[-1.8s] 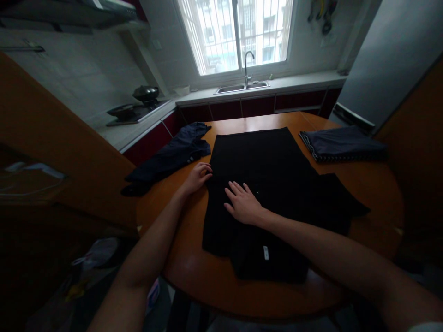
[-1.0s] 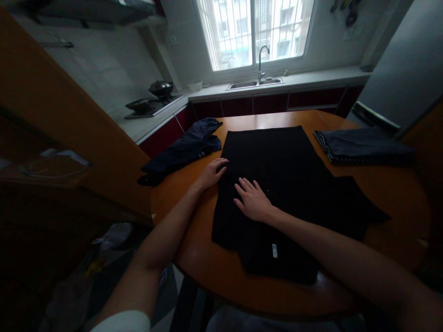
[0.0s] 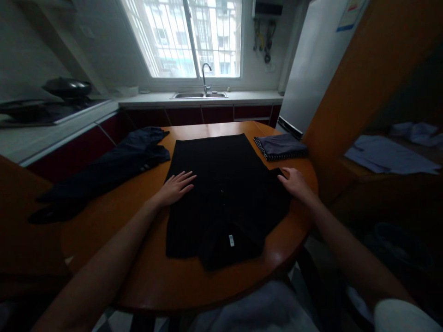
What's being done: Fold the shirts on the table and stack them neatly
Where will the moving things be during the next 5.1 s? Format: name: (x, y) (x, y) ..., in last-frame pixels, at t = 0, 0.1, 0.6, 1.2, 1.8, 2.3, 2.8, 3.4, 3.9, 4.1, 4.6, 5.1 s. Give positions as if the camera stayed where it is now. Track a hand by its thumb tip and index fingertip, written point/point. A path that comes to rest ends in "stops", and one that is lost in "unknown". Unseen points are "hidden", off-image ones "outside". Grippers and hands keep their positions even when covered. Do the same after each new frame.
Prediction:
left hand: (193, 186)/(197, 176) (193, 185)/(197, 176) (192, 184)/(195, 177) (193, 185)/(195, 177) (192, 184)/(195, 177) (192, 184)/(195, 177) (176, 172)/(180, 169) (168, 170)/(173, 168) (154, 170)/(158, 165) (148, 170)/(152, 166) (184, 177)/(185, 175) (242, 182)/(239, 179)
right hand: (278, 176)/(280, 168) (287, 181)/(291, 175) (290, 183)/(287, 177) (277, 165)/(276, 161) (263, 176)/(260, 169) (277, 174)/(271, 169) (254, 170)/(255, 161) (279, 158)/(275, 157) (270, 163)/(269, 165) (270, 165)/(269, 166) (273, 165)/(268, 164) (272, 170)/(264, 167)

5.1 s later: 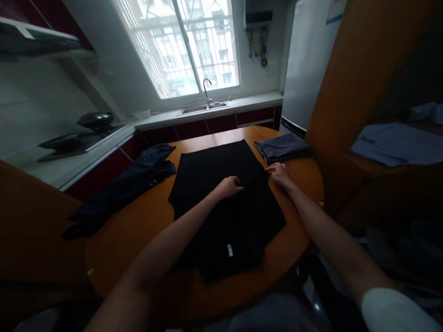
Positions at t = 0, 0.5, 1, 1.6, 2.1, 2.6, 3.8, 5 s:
left hand: (243, 189)/(240, 185) (238, 192)/(239, 186) (264, 186)/(265, 176) (263, 186)/(262, 174) (193, 176)/(198, 172) (200, 203)/(202, 192) stops
right hand: (274, 173)/(265, 171) (265, 169)/(265, 170) (274, 166)/(271, 166) (265, 169)/(266, 168) (267, 166)/(264, 163) (254, 180)/(252, 173) (244, 191)/(243, 191) (252, 199)/(245, 194)

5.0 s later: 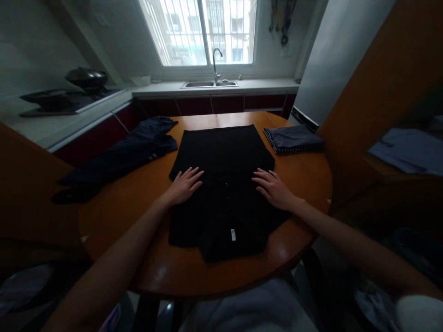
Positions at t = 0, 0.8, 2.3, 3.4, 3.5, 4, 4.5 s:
left hand: (200, 182)/(203, 172) (201, 182)/(204, 173) (181, 171)/(180, 164) (168, 174)/(170, 171) (168, 173)/(171, 172) (174, 176)/(178, 171) (176, 176)/(176, 178)
right hand: (259, 188)/(251, 181) (273, 167)/(271, 157) (272, 150)/(267, 148) (261, 163)/(263, 164) (261, 162)/(263, 162) (260, 158)/(258, 155) (260, 160)/(257, 158)

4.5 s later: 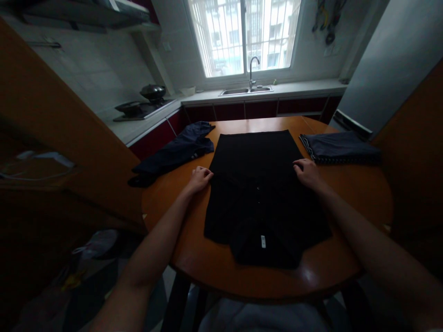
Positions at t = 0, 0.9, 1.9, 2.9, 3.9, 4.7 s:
right hand: (294, 166)/(292, 164) (296, 165)/(293, 164) (314, 160)/(306, 157) (305, 165)/(304, 164) (317, 149)/(312, 158) (315, 150)/(308, 158)

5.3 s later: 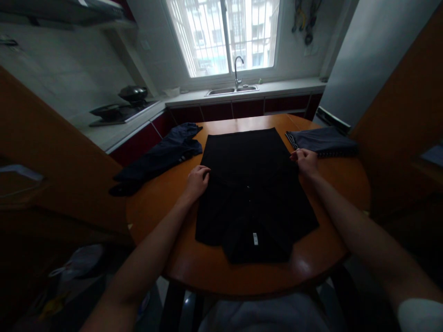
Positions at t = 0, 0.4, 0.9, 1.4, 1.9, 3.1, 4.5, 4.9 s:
left hand: (209, 173)/(212, 171) (227, 183)/(220, 171) stops
right hand: (297, 147)/(292, 155) (272, 165)/(273, 158) unknown

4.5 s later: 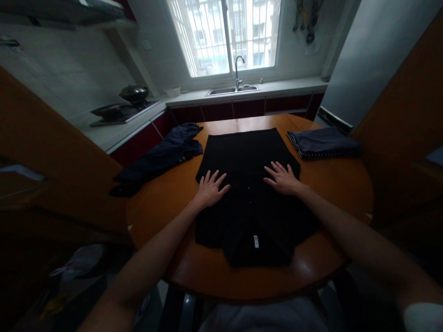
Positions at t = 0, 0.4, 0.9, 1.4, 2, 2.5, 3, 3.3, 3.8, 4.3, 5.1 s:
right hand: (264, 179)/(264, 169) (264, 182)/(262, 169) (268, 182)/(264, 182) (269, 182)/(267, 183) (273, 171)/(274, 162) (280, 166)/(284, 159) stops

